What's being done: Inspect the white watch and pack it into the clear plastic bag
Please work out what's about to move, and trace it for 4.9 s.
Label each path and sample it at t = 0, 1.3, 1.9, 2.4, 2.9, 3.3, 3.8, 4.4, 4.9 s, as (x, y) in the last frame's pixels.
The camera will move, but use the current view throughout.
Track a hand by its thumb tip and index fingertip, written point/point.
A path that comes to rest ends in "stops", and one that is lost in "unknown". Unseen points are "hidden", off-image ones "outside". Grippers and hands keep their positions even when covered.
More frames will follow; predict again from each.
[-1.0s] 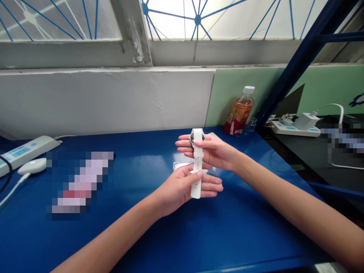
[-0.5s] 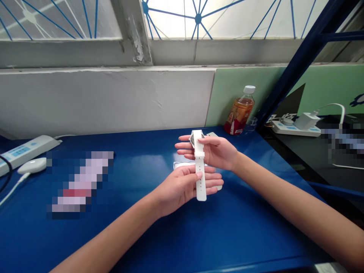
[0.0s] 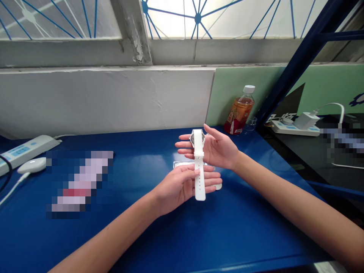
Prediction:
white wristwatch: (198, 155) (196, 149) (193, 156) (197, 157) (197, 156) (196, 156) (196, 156) (186, 149) (204, 166)
left hand: (204, 170)/(215, 169) (194, 155)/(200, 154) (212, 167)/(212, 169) (207, 164)/(216, 175) (205, 163)/(213, 177) (203, 160)/(214, 176) (202, 161)/(212, 176) (197, 156)/(200, 165) (197, 173)/(199, 162)
right hand: (202, 126)/(180, 138) (198, 132)/(192, 143) (190, 140)/(178, 149) (199, 127)/(177, 137) (198, 126)/(176, 138) (199, 125)/(177, 138) (201, 125)/(177, 139) (194, 129)/(181, 132) (206, 167)/(202, 165)

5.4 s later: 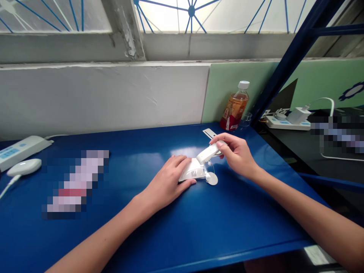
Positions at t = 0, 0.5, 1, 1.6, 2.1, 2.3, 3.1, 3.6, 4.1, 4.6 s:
white wristwatch: (209, 153) (207, 153) (203, 160) (205, 162) (200, 164) (198, 165) hidden hidden hidden hidden
clear plastic bag with white label and round tag: (192, 171) (190, 162) (190, 165) stops
left hand: (196, 180)/(196, 162) (188, 170)/(189, 154) (191, 173)/(191, 158) (193, 176)/(194, 157) (192, 176)/(193, 158) (192, 176)/(193, 159) (192, 175)/(194, 159) (193, 177)/(190, 157) stops
right hand: (217, 144)/(211, 146) (217, 147)/(214, 149) (208, 156)/(206, 152) (209, 159)/(205, 152) (207, 168)/(202, 167) (203, 170)/(200, 169) (202, 170)/(200, 144) (205, 159)/(200, 152) (201, 169)/(194, 163) (200, 181)/(194, 162)

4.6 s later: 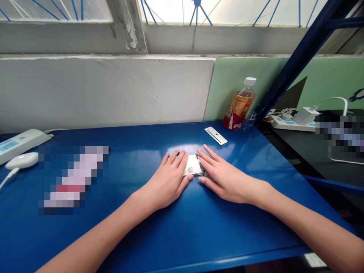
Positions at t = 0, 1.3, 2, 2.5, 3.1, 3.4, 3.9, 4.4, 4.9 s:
white wristwatch: hidden hidden hidden hidden (213, 160) (204, 165) (201, 172) (200, 168) (200, 168)
clear plastic bag with white label and round tag: (192, 165) (192, 165) (193, 165) (195, 163) (209, 164) (205, 170) (204, 174) (200, 172) (200, 172)
right hand: (200, 180)/(194, 160) (201, 169)/(197, 168) (201, 167)/(194, 163) (211, 158)/(198, 154) (219, 141)/(216, 147) (208, 147)/(204, 149) (203, 169)/(197, 152) (210, 190)/(201, 152) (211, 191)/(201, 153)

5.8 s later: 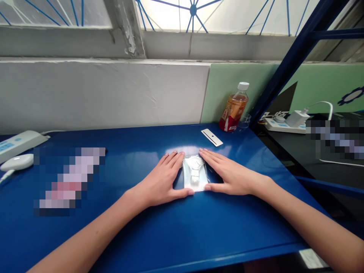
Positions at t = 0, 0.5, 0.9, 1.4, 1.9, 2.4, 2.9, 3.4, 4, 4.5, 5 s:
clear plastic bag with white label and round tag: (195, 173) (195, 173) (194, 169) (194, 169) (193, 168) (193, 168) (193, 168) (193, 168) (193, 162) (198, 168) (197, 170)
left hand: (194, 194)/(188, 155) (194, 191)/(188, 156) (189, 178)/(186, 156) (190, 189)/(187, 159) (186, 186)/(182, 156) unknown
right hand: (206, 192)/(199, 154) (205, 191)/(197, 153) (207, 174)/(200, 153) (211, 176)/(200, 154) (211, 180)/(201, 154) (210, 181)/(201, 154) (211, 180)/(203, 154) (212, 185)/(202, 154) (213, 165)/(203, 161) (210, 156)/(205, 156) (211, 181)/(202, 156)

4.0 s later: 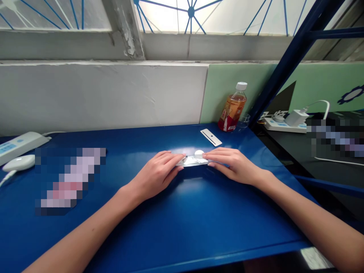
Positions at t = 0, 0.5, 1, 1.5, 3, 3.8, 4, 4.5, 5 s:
clear plastic bag with white label and round tag: (192, 162) (197, 168) (196, 169) (195, 167) (194, 167) (187, 165) (188, 164) (185, 165) (184, 163)
left hand: (180, 167)/(186, 158) (186, 180)/(189, 159) (186, 181)/(184, 159) (186, 181)/(183, 156) (189, 180)/(185, 158) (186, 176)/(182, 154) (186, 176)/(183, 154) (184, 175)/(182, 155) (183, 174)/(180, 153)
right hand: (212, 165)/(201, 161) (209, 156)/(204, 156) (210, 180)/(201, 156) (209, 172)/(201, 152) (214, 161)/(199, 154) (206, 170)/(199, 159) (205, 169)/(199, 158) (208, 169)/(203, 164) (212, 168)/(206, 156)

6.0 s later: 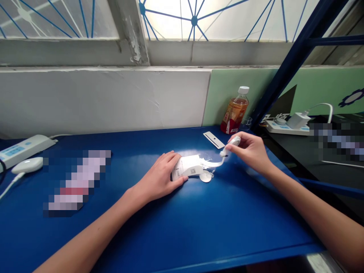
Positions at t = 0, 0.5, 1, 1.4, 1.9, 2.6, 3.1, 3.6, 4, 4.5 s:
white wristwatch: (225, 152) (228, 156) (194, 145) (194, 151) (194, 149) (195, 150) (194, 151) (195, 148) (195, 147) (198, 147)
clear plastic bag with white label and round tag: (188, 167) (196, 167) (183, 160) stops
left hand: (187, 177)/(184, 161) (198, 175)/(195, 156) (200, 146)/(209, 157) (200, 153)/(210, 163) (199, 156)/(214, 163) (200, 157)/(215, 166) (200, 158)/(214, 165) (198, 154)/(208, 159) (203, 154)/(211, 160) (205, 159)/(213, 163)
right hand: (225, 145)/(230, 144) (219, 125)/(218, 145) (193, 124)/(180, 125) (190, 129)/(175, 128) (191, 127)/(176, 128) (196, 122)/(175, 135) (197, 121)/(174, 136) (195, 127)/(178, 132) (192, 124)/(191, 130) (192, 129)/(179, 125)

